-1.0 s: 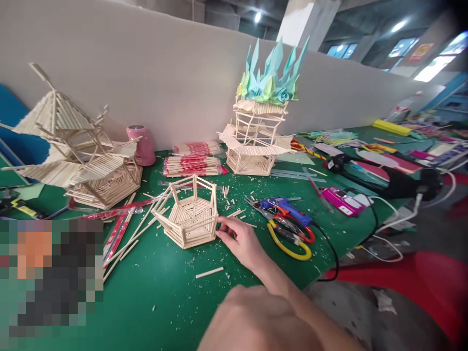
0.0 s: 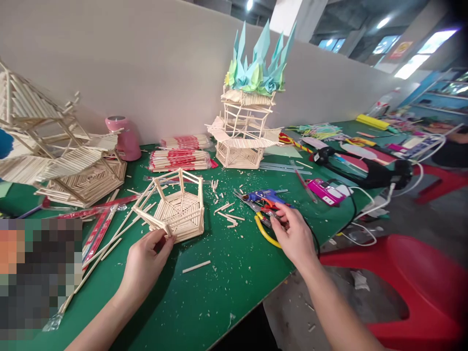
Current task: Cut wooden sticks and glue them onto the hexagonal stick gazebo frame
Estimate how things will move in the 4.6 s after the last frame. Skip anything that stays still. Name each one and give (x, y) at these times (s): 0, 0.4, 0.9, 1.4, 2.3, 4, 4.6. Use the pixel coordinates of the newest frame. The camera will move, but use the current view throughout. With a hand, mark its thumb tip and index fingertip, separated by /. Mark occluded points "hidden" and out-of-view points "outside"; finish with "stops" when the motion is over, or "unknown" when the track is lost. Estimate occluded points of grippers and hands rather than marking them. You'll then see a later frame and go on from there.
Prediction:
short wooden stick: (196, 266) (196, 266) (195, 256) (191, 238) (185, 242) (191, 255) (191, 255)
long wooden stick: (113, 239) (113, 239) (113, 239) (113, 239) (113, 239) (83, 276) (157, 262)
left hand: (173, 237)/(169, 247) (174, 237)/(169, 247) (169, 244)/(161, 254) (187, 240)/(189, 246) (190, 241)/(189, 250) (84, 296)/(85, 287) (165, 262)/(171, 258)
right hand: (273, 216)/(273, 205) (233, 241)/(228, 236) (199, 253)/(202, 260) (195, 235)/(196, 237) (210, 241)/(211, 250) (217, 230)/(212, 222) (202, 236)/(200, 234)

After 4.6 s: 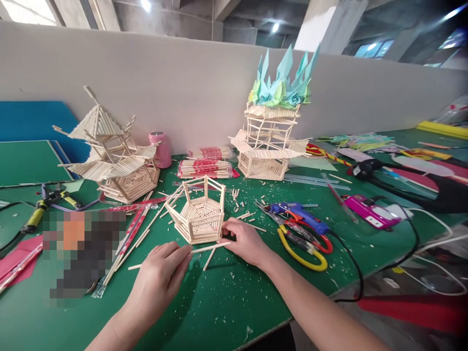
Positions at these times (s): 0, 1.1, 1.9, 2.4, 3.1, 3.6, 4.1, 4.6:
hexagonal stick gazebo frame: (199, 213) (197, 197) stops
long wooden stick: (181, 254) (190, 209) (182, 205) (176, 208) stops
left hand: (188, 256)/(193, 255) (194, 213)/(196, 215) (189, 211)/(188, 210) (189, 211)/(185, 210) (189, 211)/(187, 211) stops
right hand: (221, 241)/(220, 239) (219, 215)/(215, 214) (221, 214)/(217, 209) stops

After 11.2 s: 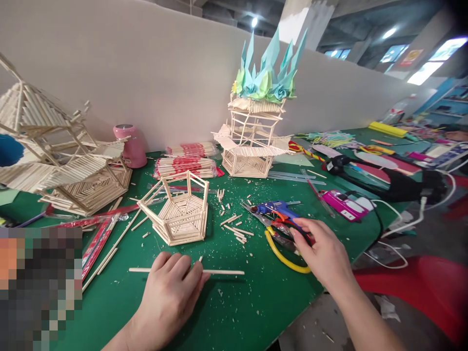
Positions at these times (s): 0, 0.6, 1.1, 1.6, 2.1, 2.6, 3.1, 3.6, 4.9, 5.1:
long wooden stick: (186, 271) (180, 273) (179, 272) (177, 271) (180, 262) (187, 272) (185, 278) (187, 278) (188, 282) (186, 293)
red and yellow handled scissors: (279, 236) (279, 236) (279, 236) (281, 236) (286, 286) (246, 305) (244, 311) (242, 314) (243, 319) (245, 327)
blue hot glue gun: (285, 213) (287, 203) (294, 194) (288, 197) stops
left hand: (203, 269)/(199, 275) (197, 271)/(196, 279) (196, 270)/(193, 278) (194, 269)/(194, 273) (191, 256)/(188, 280) (198, 267)/(197, 290) (195, 277)/(195, 303) (194, 275)/(195, 300) (196, 283)/(205, 293) (200, 286)/(210, 304)
right hand: (295, 230)/(293, 222) (298, 212)/(296, 207) (301, 203)/(304, 197) (289, 247)/(285, 234) (280, 297)/(277, 255) (245, 329)/(242, 279) (242, 328)/(243, 292) (240, 335)/(242, 312) (239, 338)/(238, 304) (245, 347)/(241, 311)

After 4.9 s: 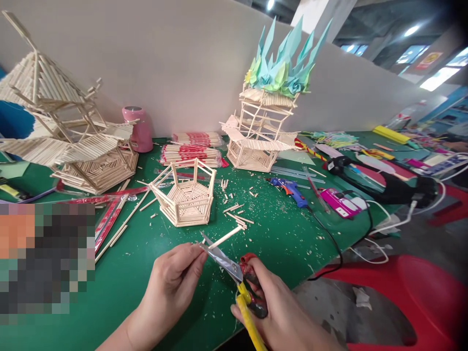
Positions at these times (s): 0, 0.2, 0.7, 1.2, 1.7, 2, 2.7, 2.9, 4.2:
long wooden stick: (197, 255) (197, 264) (195, 261) (195, 260) (194, 262) (192, 257) (192, 264) (194, 258) (186, 263)
red and yellow handled scissors: (247, 286) (250, 291) (248, 290) (247, 287) (246, 287) (244, 282) (244, 286) (245, 282) (282, 232)
left hand: (205, 257)/(212, 265) (210, 258)/(217, 274) (209, 259)/(210, 282) (206, 255)/(204, 278) (205, 254)/(206, 275) (206, 252)/(205, 269) (206, 255)/(208, 273) (207, 251)/(206, 269) (204, 258)/(209, 257)
right hand: (239, 304)/(238, 278) (244, 310)/(241, 283) (243, 313)/(240, 282) (237, 311)/(235, 275) (236, 310)/(238, 282) (235, 306)/(236, 278) (235, 307)/(236, 279) (234, 303)/(240, 282) (231, 258)/(223, 244)

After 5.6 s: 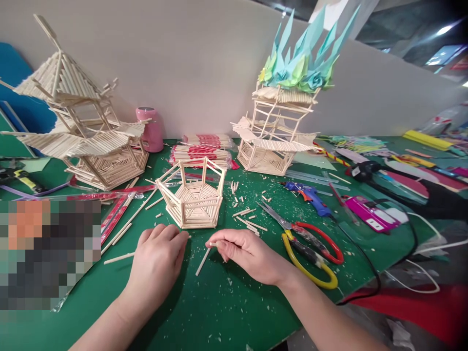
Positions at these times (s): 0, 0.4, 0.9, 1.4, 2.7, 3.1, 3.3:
short cut piece of wooden stick: (210, 244) (208, 244) (200, 244) (202, 246) (199, 243) (203, 251) (200, 252)
red and yellow handled scissors: (303, 243) (303, 243) (303, 243) (300, 243) (285, 289) (263, 287) (258, 286)
left hand: (183, 238)/(185, 242) (202, 244)/(207, 255) (203, 239)/(210, 252) (207, 245)/(207, 260) (202, 242)/(206, 249) (204, 249)/(207, 264) (203, 251)/(210, 254)
right hand: (216, 241)/(207, 251) (208, 235)/(201, 243) (270, 224)/(265, 214) (318, 246)/(314, 243) (290, 329)/(268, 266) (255, 325)/(252, 269) (252, 326)/(250, 270)

